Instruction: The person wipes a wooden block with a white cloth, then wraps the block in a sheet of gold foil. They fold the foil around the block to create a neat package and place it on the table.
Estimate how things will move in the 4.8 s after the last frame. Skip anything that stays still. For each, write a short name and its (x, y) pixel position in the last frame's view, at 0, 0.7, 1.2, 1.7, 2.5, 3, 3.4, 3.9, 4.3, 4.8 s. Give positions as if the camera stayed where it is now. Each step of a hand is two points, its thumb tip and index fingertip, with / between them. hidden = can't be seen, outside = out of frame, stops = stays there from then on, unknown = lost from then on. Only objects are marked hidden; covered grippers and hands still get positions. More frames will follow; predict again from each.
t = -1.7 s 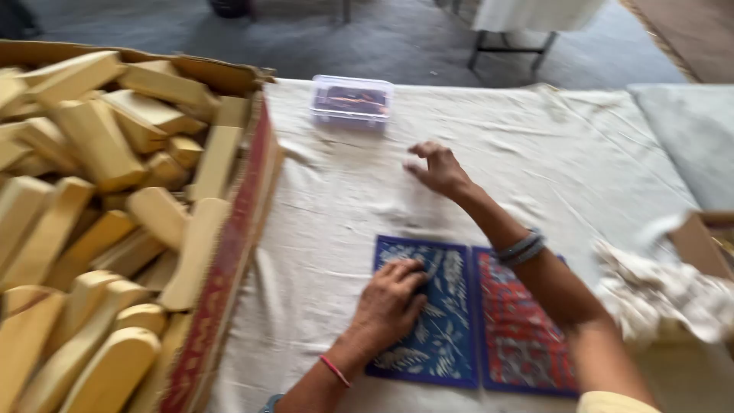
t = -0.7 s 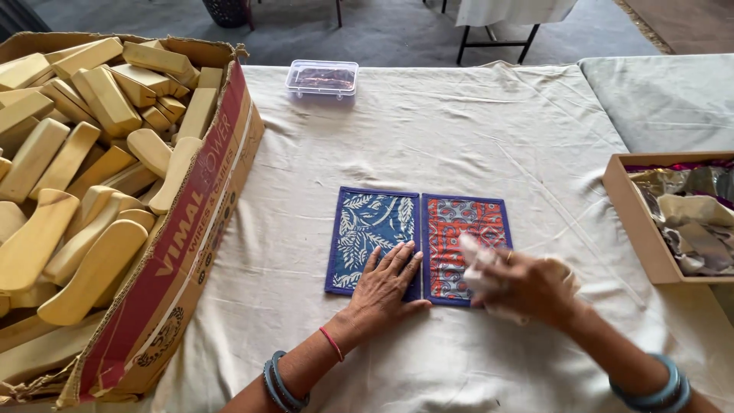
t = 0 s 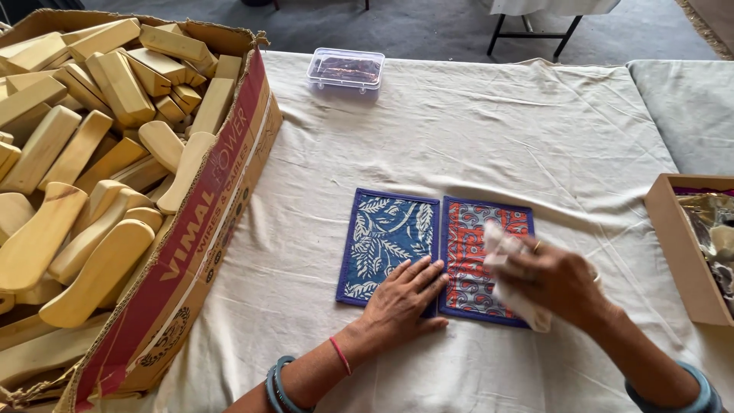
white cloth: (514, 270) (619, 244) (619, 244) (619, 244) (619, 244) (619, 244) (619, 244) (573, 253) (571, 252) (570, 244)
red patterned mat: (484, 260) (487, 257) (495, 233) (490, 239) (486, 236) (492, 235) (495, 229) (487, 237) stops
blue leaf-print mat: (390, 249) (390, 249) (390, 249) (390, 249) (389, 242) (392, 220) stops
wooden block: (162, 145) (162, 145) (162, 145) (162, 145) (162, 145) (162, 145) (162, 145) (162, 145) (165, 153) (439, 168)
left hand: (449, 323)/(443, 269) (463, 380)/(458, 339) (471, 411)/(456, 374) (459, 393)/(447, 368) (357, 212)/(362, 212) (359, 189)/(366, 187) (365, 196)/(359, 181) (243, 83)/(235, 59) (180, 129)/(117, 102) (395, 131)/(385, 106)
right hand: (506, 286)/(487, 268) (507, 218)/(530, 207) (542, 193)/(539, 190) (522, 201)/(534, 192) (447, 222)/(442, 215) (501, 205)/(499, 201) (506, 212)/(506, 203) (580, 244)/(581, 232) (559, 260)/(575, 227) (606, 211)/(606, 208)

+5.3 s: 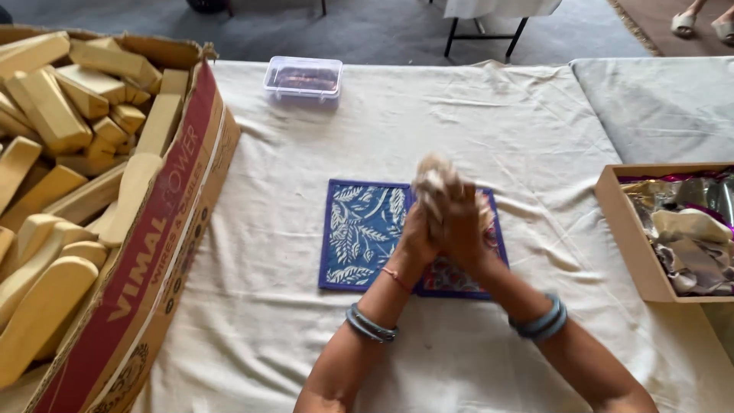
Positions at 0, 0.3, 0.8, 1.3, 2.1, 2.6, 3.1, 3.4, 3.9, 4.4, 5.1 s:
white cloth: (442, 186) (428, 200) (464, 160) (470, 164) (445, 200) (444, 215) (476, 171) (474, 216) (481, 207) (461, 246) (475, 198)
wooden block: (432, 172) (431, 175) (445, 216) (459, 223) (441, 243) (440, 256) (472, 265) (458, 260) (470, 237) (431, 199) (446, 197)
left hand: (422, 193)/(441, 181) (412, 191)/(435, 186) (434, 197)/(452, 199) (455, 204)/(458, 182) (431, 199)/(442, 188) (410, 194)/(428, 174) (452, 215)/(447, 209) (427, 204)/(437, 198) (455, 206)/(480, 203) (419, 186)/(433, 182) (428, 183)/(448, 177)
right hand: (423, 206)/(419, 185) (414, 221)/(411, 203) (439, 180)/(441, 159) (459, 176)/(467, 154) (435, 215)/(440, 191) (439, 236)/(436, 212) (464, 167)/(468, 162) (465, 225)/(467, 207) (466, 200)/(480, 191) (457, 259)/(452, 229) (476, 177)/(465, 165)

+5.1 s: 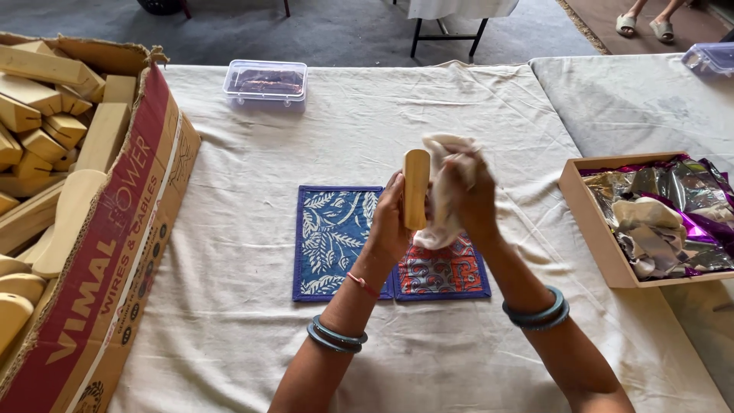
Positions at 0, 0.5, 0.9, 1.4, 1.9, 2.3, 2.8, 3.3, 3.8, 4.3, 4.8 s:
white cloth: (445, 189) (432, 217) (428, 256) (406, 197) (388, 239) (450, 266) (432, 167) (429, 234) (420, 211) (456, 212) (418, 241)
wooden block: (416, 189) (416, 171) (400, 184) (396, 175) (406, 193) (413, 190) (417, 213) (419, 185) (399, 179) (420, 186) (407, 185)
left hand: (398, 175)/(418, 169) (410, 173)/(414, 155) (391, 165)/(391, 156) (387, 174)/(395, 170) (407, 176)/(403, 167) (394, 169)/(409, 154) (413, 180)/(427, 167) (412, 179)/(416, 168) (399, 173)/(400, 157) (407, 174)/(409, 151) (393, 177)/(403, 160)
right hand: (446, 167)/(434, 156) (418, 210)/(427, 178) (434, 211)/(430, 215) (395, 221)/(394, 187) (388, 264)/(368, 245) (448, 287)/(434, 273) (426, 162)/(425, 143) (431, 241)/(431, 223) (410, 230)/(420, 195) (446, 206)/(447, 197) (423, 256)/(413, 233)

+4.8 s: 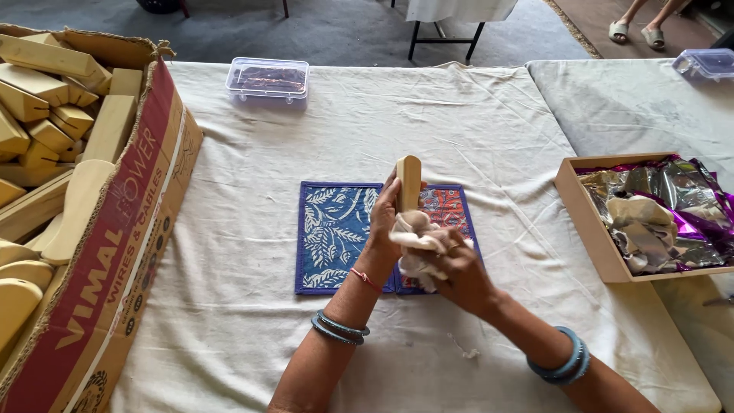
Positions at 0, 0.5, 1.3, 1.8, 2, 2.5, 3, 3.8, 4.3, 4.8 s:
white cloth: (420, 243) (416, 200) outside (418, 218) (417, 194) (439, 240) (434, 236) (429, 190) (439, 233) (422, 226)
wooden block: (408, 187) (411, 191) (407, 206) (408, 185) (403, 228) (406, 200) (406, 192) (415, 206) (396, 201) (384, 192)
left hand: (395, 178)/(405, 162) (379, 180)/(418, 178) (402, 192)/(407, 186) (381, 181)/(411, 188) (387, 183)/(419, 189) (400, 182)/(414, 184) (387, 189)/(415, 201) (414, 185)/(427, 178) (376, 176)/(405, 179) (366, 178)/(383, 176)
right hand: (424, 258)/(415, 235) (416, 229)/(409, 205) outside (417, 246)/(404, 225) (410, 203)/(412, 189) (437, 264)/(434, 242) (420, 266)/(414, 239) (420, 194)/(420, 182) (441, 252)/(432, 233) (404, 237)/(407, 220)

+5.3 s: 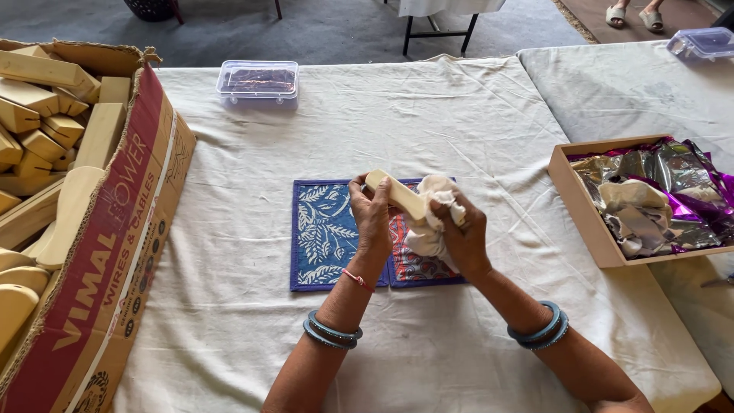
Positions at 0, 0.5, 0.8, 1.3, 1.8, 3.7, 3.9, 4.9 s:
white cloth: (434, 216) (439, 194) (434, 238) (503, 235) (518, 231) stops
wooden block: (397, 194) (434, 171) (407, 171) (382, 200) (382, 211) (390, 215) (385, 217) hidden
gold and silver foil sheet: hidden hidden hidden hidden hidden hidden (686, 268) (357, 198)
left hand: (385, 179)/(372, 174) (416, 191)/(419, 174) (409, 183)/(397, 164) (383, 211)/(373, 179) (370, 229)/(371, 193) (374, 229)/(375, 199) (375, 231)/(372, 199) (312, 182)/(307, 147)
right hand: (434, 202)/(431, 196) (432, 197)/(438, 182) (429, 248)/(427, 224) (493, 217)/(503, 203) (502, 216)/(524, 190) outside (582, 266)/(581, 251) (454, 237)/(453, 231)

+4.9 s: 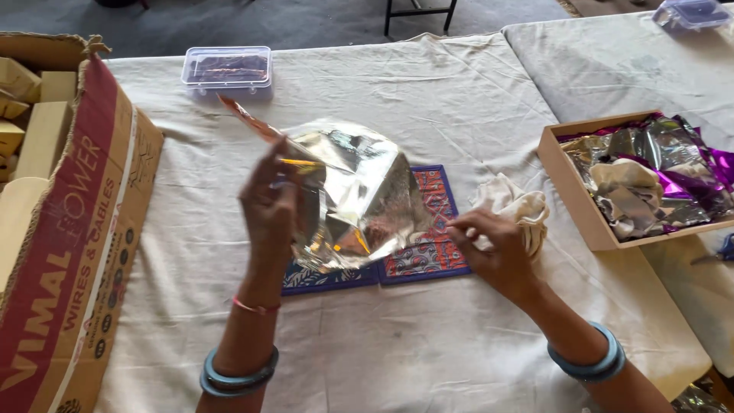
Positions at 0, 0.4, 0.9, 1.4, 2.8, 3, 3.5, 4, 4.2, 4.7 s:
wooden block: hidden hidden (512, 161) (445, 164) (391, 178) (388, 174) (386, 173) (389, 175) (390, 184) (391, 190)
gold and silver foil sheet: (344, 193) (329, 190) (404, 183) (394, 244) (388, 238) (388, 238) (388, 238) (384, 246) stops
left hand: (295, 177)/(287, 140) (259, 168)/(246, 133) (372, 152)/(365, 104) (331, 238)/(331, 205) (381, 191)/(372, 150) (379, 189)/(367, 156) (376, 188)/(364, 156) (368, 164)/(374, 117) (364, 171)/(378, 151) (362, 196)/(365, 184)
right hand: (446, 229)/(445, 222) (384, 233)/(381, 222) (517, 177)/(522, 161) (453, 184)/(459, 155) (403, 185)/(406, 159) (408, 190)/(408, 169) (399, 151)/(400, 129) (406, 166)/(410, 165) (410, 182)/(414, 178) (428, 196)/(421, 162)

